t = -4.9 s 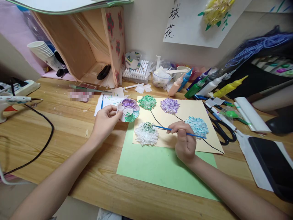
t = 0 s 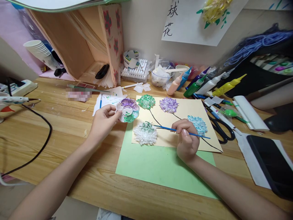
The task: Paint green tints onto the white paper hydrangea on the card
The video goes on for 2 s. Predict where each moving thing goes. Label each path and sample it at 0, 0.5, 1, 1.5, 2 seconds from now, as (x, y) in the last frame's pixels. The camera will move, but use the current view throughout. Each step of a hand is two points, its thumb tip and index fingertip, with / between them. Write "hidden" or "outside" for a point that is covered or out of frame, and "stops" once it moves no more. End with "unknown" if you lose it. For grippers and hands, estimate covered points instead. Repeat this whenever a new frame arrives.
blue paintbrush: (179, 131) (179, 132) (178, 130) (176, 126) (174, 127)
right hand: (182, 129)/(177, 135) (181, 129)/(176, 135) (180, 127)/(176, 133) (179, 124)/(175, 129) (179, 124)/(173, 129)

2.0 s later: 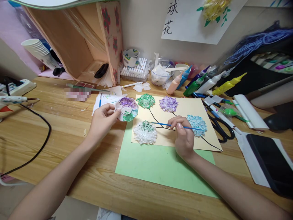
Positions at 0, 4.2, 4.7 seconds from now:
blue paintbrush: (174, 126) (179, 121) (176, 125)
right hand: (179, 123)/(173, 128) (186, 120)/(173, 125) (179, 122)/(169, 129)

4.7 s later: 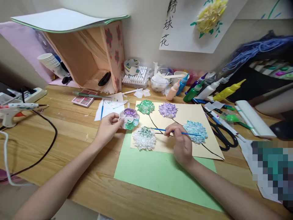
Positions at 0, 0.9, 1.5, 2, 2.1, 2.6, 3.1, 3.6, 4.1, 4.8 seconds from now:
blue paintbrush: (173, 131) (172, 133) (167, 133) (161, 137) (168, 138) (182, 129) (180, 128) (181, 128) (177, 128) (176, 132)
right hand: (176, 129)/(166, 135) (173, 131)/(165, 136) (173, 134)/(163, 136) (162, 138)/(153, 139) (168, 138)/(157, 138) (191, 124)/(182, 132) (187, 123)/(179, 130) (187, 124)/(178, 130) (181, 124)/(172, 130) (180, 132)/(171, 134)

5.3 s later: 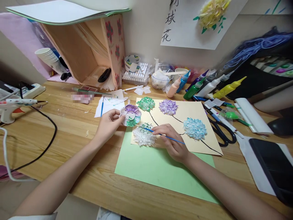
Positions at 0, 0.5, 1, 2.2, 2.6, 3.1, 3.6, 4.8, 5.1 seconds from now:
blue paintbrush: (162, 135) (180, 122) (178, 122) (181, 124) (158, 136) (170, 126) (168, 127) (172, 126) (169, 126)
left hand: (128, 116)/(124, 117) (127, 115)/(123, 116) (127, 115)/(123, 116) (127, 114)/(123, 116) (127, 115)/(123, 117) (124, 113)/(121, 115) stops
right hand: (162, 136)/(152, 136) (188, 119)/(178, 123) (184, 117)/(175, 122) (187, 121)/(176, 125) (163, 138)/(151, 135) (175, 125)/(167, 127) (172, 124)/(164, 127) (178, 123)/(169, 127) (174, 124)/(165, 128)

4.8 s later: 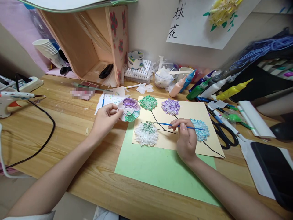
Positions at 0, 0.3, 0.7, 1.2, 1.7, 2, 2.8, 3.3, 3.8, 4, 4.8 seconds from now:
flower-shaped paint palette: (129, 110) (129, 110) (129, 110) (129, 110) (129, 110) (129, 110) (132, 113) (133, 114) (132, 114) (130, 112) (128, 109)
blue paintbrush: (176, 126) (172, 126) (172, 127) (174, 131) (174, 133) (174, 133) (172, 140) (168, 138) (171, 137) (174, 135) (174, 133)
left hand: (125, 111)/(121, 112) (126, 110)/(122, 112) (126, 110)/(121, 112) (125, 110)/(121, 112) (126, 110)/(121, 112) (125, 110)/(121, 112) (129, 113)/(125, 115) (131, 114)/(125, 115) (130, 113)/(125, 115) (127, 111)/(123, 113) (125, 111)/(120, 112)
right hand: (182, 123)/(172, 127) (178, 124)/(168, 128) (177, 125)/(168, 130) (176, 130)/(168, 133) (175, 131)/(167, 133) (175, 132)/(167, 134) (176, 143)/(169, 140) (169, 140)/(161, 137) (172, 138)/(164, 137) (176, 137)/(169, 136) (176, 131)/(168, 134)

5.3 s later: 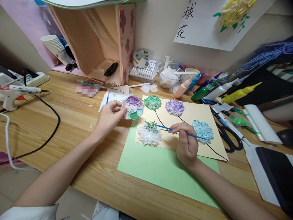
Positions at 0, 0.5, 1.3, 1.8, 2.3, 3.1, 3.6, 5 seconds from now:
flower-shaped paint palette: (133, 108) (133, 108) (133, 107) (134, 109) (130, 106) stops
blue paintbrush: (179, 131) (181, 132) (180, 132) (167, 116) (166, 111) (164, 106) stops
left hand: (130, 108)/(125, 109) (130, 107)/(125, 109) (129, 108)/(125, 109) (131, 108)/(126, 110) (127, 106)/(123, 108) stops
right hand: (181, 131)/(172, 133) (183, 131)/(176, 131) (183, 131)/(175, 133) (171, 114)/(159, 121) unknown

